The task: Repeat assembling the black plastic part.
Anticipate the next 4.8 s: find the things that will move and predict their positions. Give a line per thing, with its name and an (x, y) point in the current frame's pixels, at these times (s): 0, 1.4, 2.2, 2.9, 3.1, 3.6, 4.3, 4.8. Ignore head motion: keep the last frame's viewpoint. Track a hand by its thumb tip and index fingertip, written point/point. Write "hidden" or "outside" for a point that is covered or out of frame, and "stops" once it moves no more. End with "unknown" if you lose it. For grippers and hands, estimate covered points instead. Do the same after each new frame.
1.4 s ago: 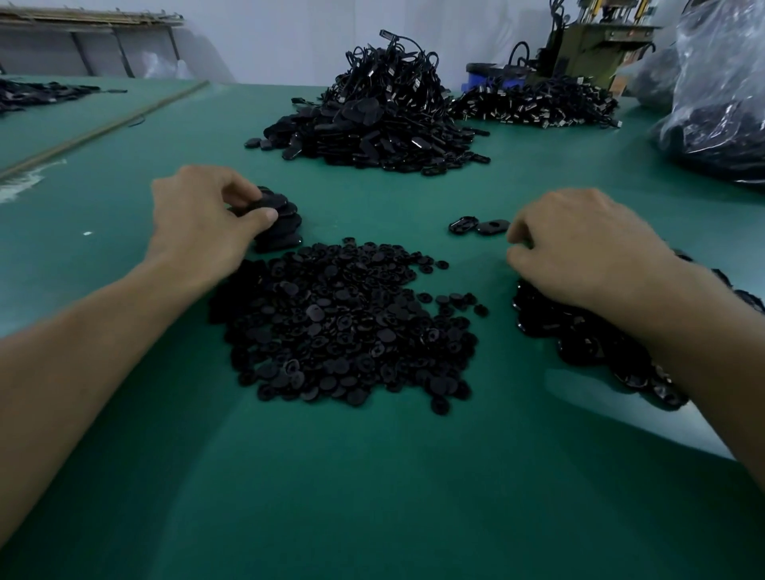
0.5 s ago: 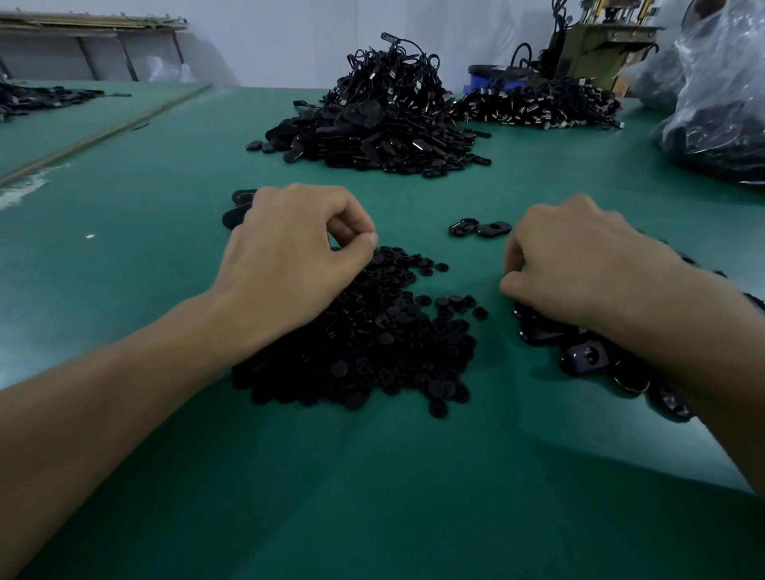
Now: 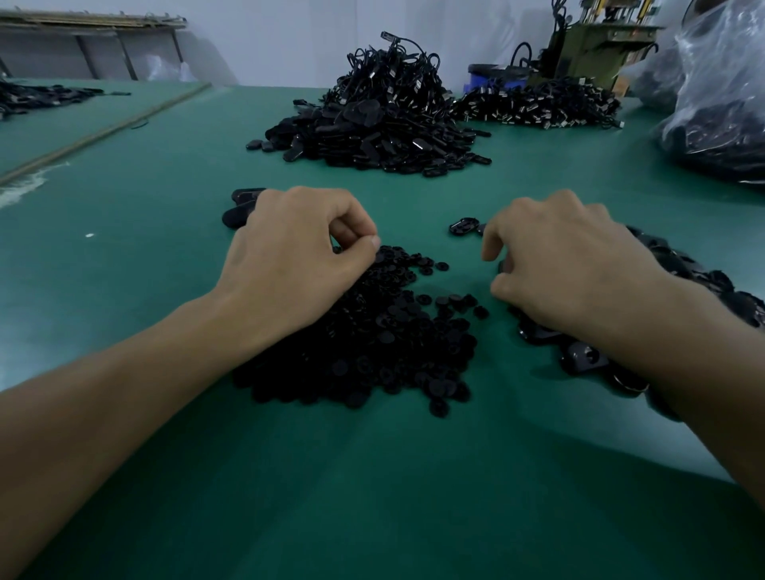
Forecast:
black oval plastic shell: hidden (416, 224) (391, 210) (385, 208) (387, 212) (387, 219) (408, 227) (413, 231)
small round black button: hidden hidden hidden (437, 247) (435, 251) (441, 226) (417, 220) (415, 222)
left hand: (379, 233)/(374, 241) (405, 226)/(424, 201) (378, 195)/(386, 195) (373, 204)/(378, 194) (374, 207)/(378, 198) (378, 211)/(381, 201) (398, 221)/(401, 211) (410, 237)/(413, 221)
right hand: (505, 271)/(490, 248) (432, 217)/(418, 218) (428, 292)/(434, 295) (430, 251)/(422, 249) (432, 255)/(428, 254) (436, 230)/(415, 223) (418, 217)/(415, 211) (418, 221)/(415, 215)

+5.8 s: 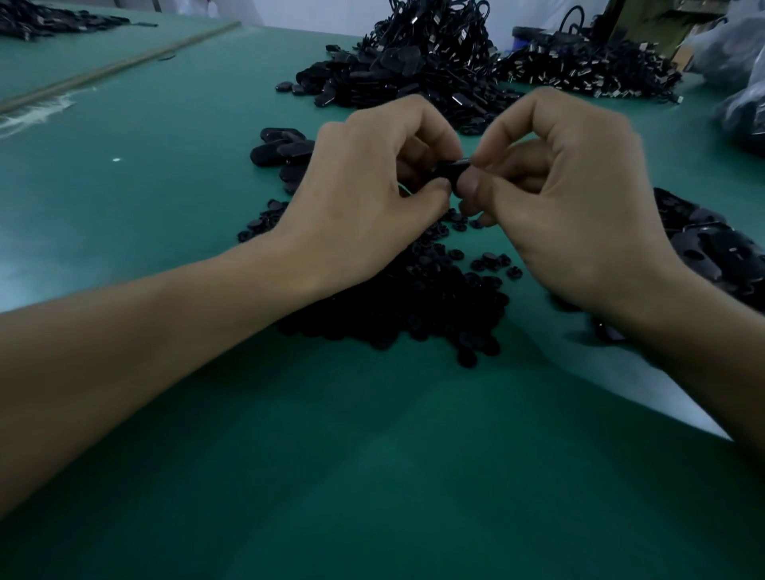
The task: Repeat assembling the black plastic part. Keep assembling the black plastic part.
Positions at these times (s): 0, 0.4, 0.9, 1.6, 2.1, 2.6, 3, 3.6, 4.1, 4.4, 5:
black oval plastic shell: (451, 172) (437, 173) (451, 178) (452, 191) (454, 195) (456, 192) (448, 182) (292, 140) hidden hidden hidden
left hand: (444, 181)/(450, 162) (441, 174)/(443, 162) (449, 181)/(449, 162) (443, 201)/(449, 188) (447, 207)/(454, 195) (448, 204)/(451, 191) (439, 189)/(442, 179) (291, 143)/(289, 128) (375, 125)/(376, 114) (417, 157)/(409, 170) (402, 158)/(401, 172)
right hand: (460, 175)/(482, 159) (448, 184)/(459, 168) (459, 180)/(464, 171) (454, 196)/(461, 196) (453, 202)/(464, 198) (457, 196)/(465, 193) (456, 184)/(455, 179) (533, 214)/(517, 229) (526, 246)/(521, 245) (563, 307)/(504, 240) (542, 264)/(535, 242)

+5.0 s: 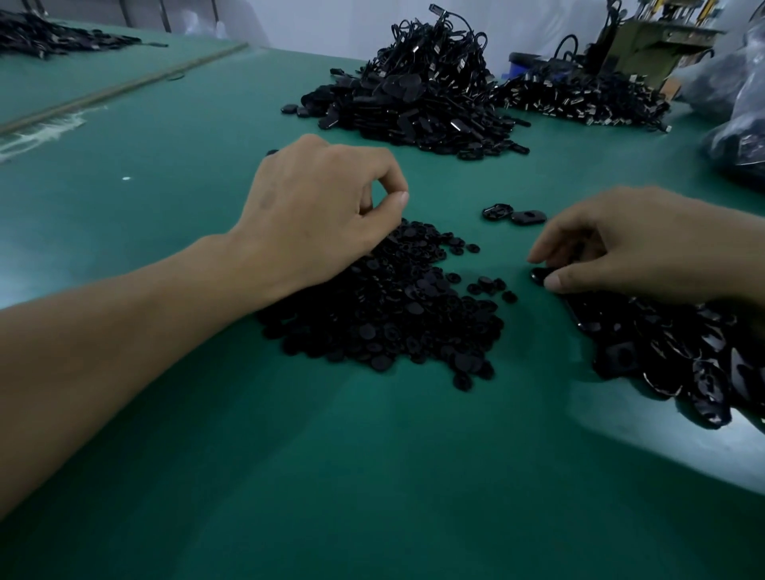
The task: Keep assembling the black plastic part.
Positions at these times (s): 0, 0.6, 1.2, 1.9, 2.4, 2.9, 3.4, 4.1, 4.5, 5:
black oval plastic shell: (547, 276) (496, 212) (460, 194) (419, 197) (427, 199) (429, 201) (437, 205) (448, 208) (455, 205) (447, 213)
left hand: (401, 187)/(400, 200) (431, 190)/(424, 192) (440, 201)/(449, 183) (413, 190)/(421, 180) (417, 190)/(432, 172) (423, 194)/(434, 178) (428, 204)/(436, 186) (448, 214)/(452, 194) (450, 211)/(456, 190) (448, 217)/(456, 203)
right hand: (534, 289)/(527, 268) (488, 225)/(500, 208) (480, 198)/(490, 187) (455, 268)/(472, 274) (474, 266)/(463, 263) (492, 206)/(477, 220) (469, 212)/(469, 197) (458, 215)/(461, 205) (464, 211)/(471, 202) (459, 221)/(482, 218)

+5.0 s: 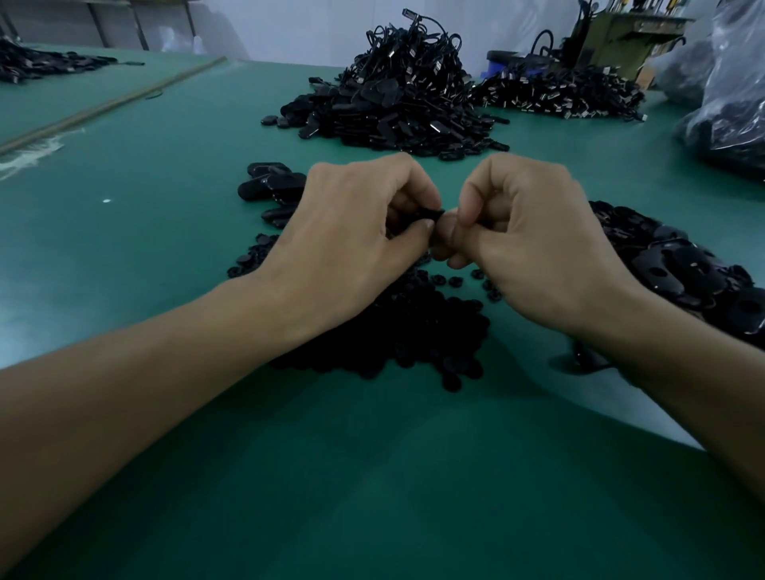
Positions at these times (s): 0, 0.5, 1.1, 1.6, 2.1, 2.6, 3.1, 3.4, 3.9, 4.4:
black oval plastic shell: (427, 216) (415, 213) (427, 209) (428, 206) (430, 206) (422, 199) (428, 197) (433, 199) (421, 196) (427, 196)
small round black button: hidden hidden hidden hidden hidden hidden hidden (450, 193) (465, 181) (446, 189)
left hand: (429, 220)/(435, 205) (418, 213)/(421, 192) (424, 219)/(428, 201) (418, 216)/(425, 199) (421, 219)/(424, 198) (409, 214)/(409, 192) (419, 213)/(422, 186) (421, 216)/(426, 188) (412, 210)/(416, 186) (417, 212)/(423, 185)
right hand: (440, 223)/(461, 219) (436, 228)/(445, 207) (437, 220)/(438, 216) (434, 221)/(430, 190) (451, 195)/(442, 193) (446, 205)/(441, 199) (443, 200)/(447, 192) (445, 195)/(440, 178) (461, 179)/(438, 166) (440, 193)/(446, 187)

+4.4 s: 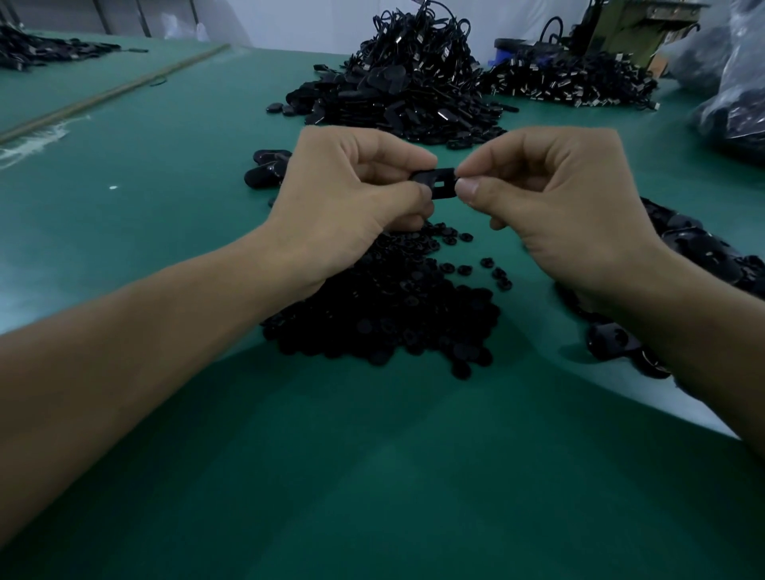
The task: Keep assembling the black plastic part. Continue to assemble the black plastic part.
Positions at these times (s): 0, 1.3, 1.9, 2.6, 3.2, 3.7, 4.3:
black oval plastic shell: (438, 183) (413, 201) (435, 196) (437, 201) (327, 148) (291, 164) hidden
black oval plastic shell: hidden hidden hidden hidden hidden (527, 244) (486, 215)
left hand: (427, 200)/(433, 172) (417, 202)/(426, 191) (432, 210)/(424, 185) (439, 212)/(433, 191) (318, 150)/(324, 128) (300, 163)/(285, 151) (425, 179)/(427, 185)
right hand: (451, 181)/(457, 174) (451, 211)/(436, 196) (444, 209)/(446, 188) (447, 205)/(448, 194) (508, 200)/(485, 185) (514, 217)/(527, 240) (471, 205)/(468, 201)

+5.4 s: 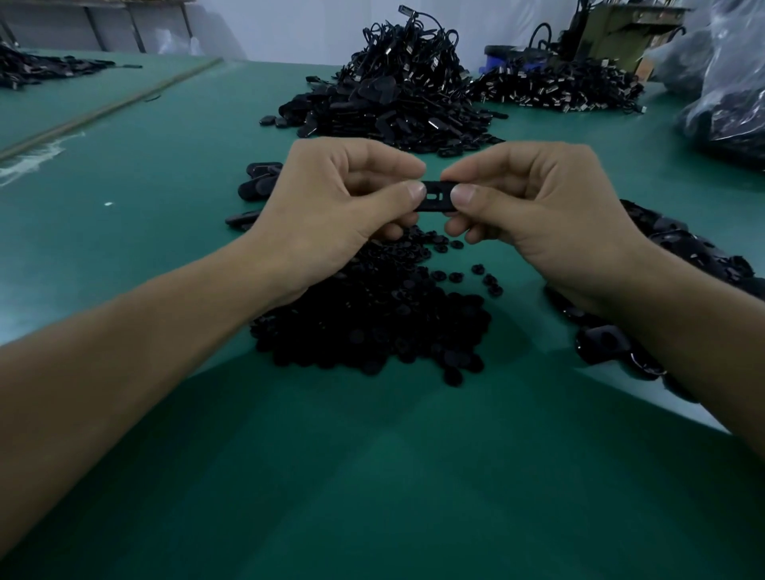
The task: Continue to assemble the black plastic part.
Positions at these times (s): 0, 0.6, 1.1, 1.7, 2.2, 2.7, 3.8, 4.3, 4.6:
black oval plastic shell: (435, 196) (403, 162) (413, 173) (425, 202) (425, 200) stops
small round black button: hidden hidden (435, 269) (440, 201) (433, 195) hidden hidden hidden hidden
left hand: (416, 193)/(422, 178) (399, 177)/(399, 185) (402, 183)/(415, 172) (416, 203)/(426, 179) (427, 211)/(430, 194) (428, 215)/(434, 192) (423, 203)/(425, 181) (427, 209)/(425, 188) (431, 211)/(425, 189)
right hand: (452, 194)/(446, 181) (442, 238)/(437, 236) (433, 257)/(436, 265) (436, 206)/(436, 197) (437, 204)/(434, 195) (440, 203)/(457, 183) (438, 203)/(430, 188) (440, 211)/(441, 203) (441, 204)/(441, 202)

